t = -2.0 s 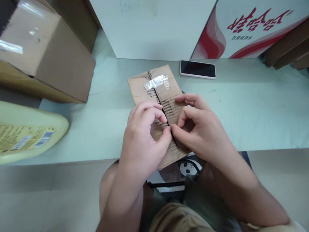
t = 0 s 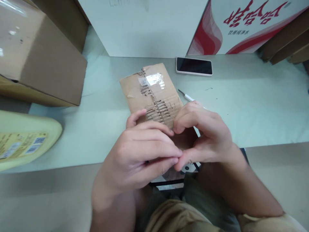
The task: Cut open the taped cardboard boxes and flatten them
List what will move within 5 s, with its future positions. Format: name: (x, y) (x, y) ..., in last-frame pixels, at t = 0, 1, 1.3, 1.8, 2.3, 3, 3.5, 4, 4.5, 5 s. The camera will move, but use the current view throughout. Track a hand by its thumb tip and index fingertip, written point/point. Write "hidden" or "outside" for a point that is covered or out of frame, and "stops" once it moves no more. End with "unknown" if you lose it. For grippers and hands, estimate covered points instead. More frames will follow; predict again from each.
small taped cardboard box: (155, 106) (160, 115) (160, 116) (157, 114) (159, 116) (161, 115) (163, 115) (162, 115) (161, 115) (161, 112)
left hand: (177, 155)/(177, 164) (152, 130)/(164, 124) (151, 127)/(160, 117) (152, 127)/(163, 119) (149, 125)/(160, 120) (155, 133)/(168, 133) (158, 134)/(174, 132) (160, 131)/(166, 131) (162, 128)/(167, 132) (157, 127)/(167, 125)
right hand: (166, 175)/(175, 138) (169, 138)/(174, 147) (172, 135)/(176, 144) (170, 138)/(179, 145) (176, 123)/(180, 120) unknown

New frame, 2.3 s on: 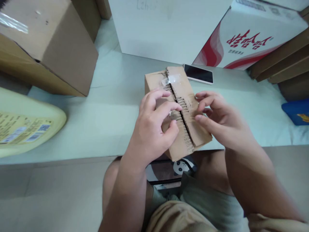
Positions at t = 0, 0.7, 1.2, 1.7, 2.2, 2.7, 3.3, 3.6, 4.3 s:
left hand: (167, 118)/(180, 113) (172, 126)/(184, 126) (174, 127)/(189, 126) (180, 122)/(187, 123) (180, 121)/(186, 124) (176, 120)/(188, 117) (179, 122)/(187, 117) (179, 122)/(187, 118) (175, 121)/(186, 119)

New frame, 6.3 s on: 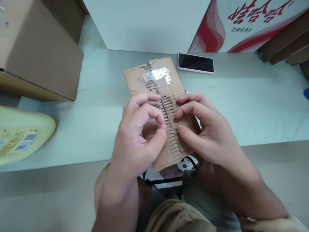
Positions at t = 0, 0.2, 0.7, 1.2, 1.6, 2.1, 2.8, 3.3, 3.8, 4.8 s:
small taped cardboard box: (164, 111) (164, 110) (164, 110) (162, 110) (163, 111) (160, 112) (164, 115) (145, 115) (151, 98) (166, 109)
left hand: (158, 124)/(161, 128) (157, 124)/(160, 127) (158, 124)/(161, 128) (157, 121)/(160, 126) (152, 119)/(156, 125) (143, 109)/(132, 89) (142, 101)/(148, 83) (108, 93)/(110, 81) (117, 87)/(130, 95) (155, 116)/(164, 103)
right hand: (178, 127)/(175, 122) (180, 125)/(176, 122) (177, 126)/(177, 124) (174, 125)/(179, 123) (175, 124)/(179, 123) (199, 106)/(188, 99) (183, 119)/(173, 105) (179, 102)/(163, 111) (216, 111)/(192, 81) (189, 124)/(172, 114)

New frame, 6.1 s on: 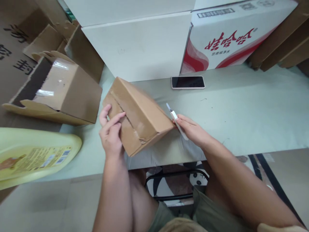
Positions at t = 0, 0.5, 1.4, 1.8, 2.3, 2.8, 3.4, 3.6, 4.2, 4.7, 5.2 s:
small taped cardboard box: (138, 116) (157, 104) (168, 123) (165, 131) (165, 130) (176, 143) stops
white utility knife: (177, 121) (202, 112) (205, 114) (192, 124) (194, 122) (199, 121) (211, 120) (203, 123) (201, 129) (199, 131) (204, 131)
left hand: (120, 120)/(123, 115) (138, 123)/(139, 119) (169, 155)/(173, 138) (145, 121)/(142, 101) (143, 118)/(148, 106) (152, 129)/(159, 115) (155, 129)/(163, 115) stops
right hand: (173, 118)/(173, 125) (204, 110)/(192, 115) (184, 128)/(195, 124) (175, 140)/(169, 123) (179, 131)/(182, 130) unknown

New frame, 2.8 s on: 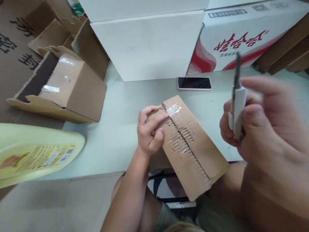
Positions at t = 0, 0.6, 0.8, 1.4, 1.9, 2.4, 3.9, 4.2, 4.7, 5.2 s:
small taped cardboard box: (187, 145) (190, 147) (189, 147) (188, 147) (188, 147) (188, 147) (187, 151) (184, 151) (154, 139) (159, 107)
white utility knife: (212, 123) (230, 122) (220, 125) (217, 131) (213, 133) (219, 134) (251, 126) (226, 118) (197, 118) hidden
left hand: (162, 129)/(168, 115) (166, 129)/(173, 115) (165, 129)/(171, 116) (164, 129)/(171, 116) (165, 129)/(172, 116) (165, 129)/(171, 117) (155, 116)/(153, 104) (151, 111)/(148, 106) (102, 108)/(110, 110) unknown

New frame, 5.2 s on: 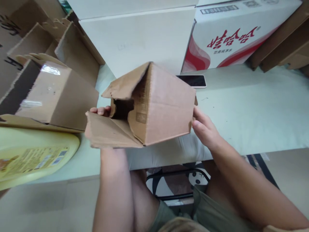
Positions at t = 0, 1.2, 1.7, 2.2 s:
small taped cardboard box: (152, 106) (160, 96) (164, 111) (150, 111)
right hand: (192, 121)/(175, 110) (183, 113)/(190, 102) (203, 103)/(198, 105) (199, 100)/(197, 100)

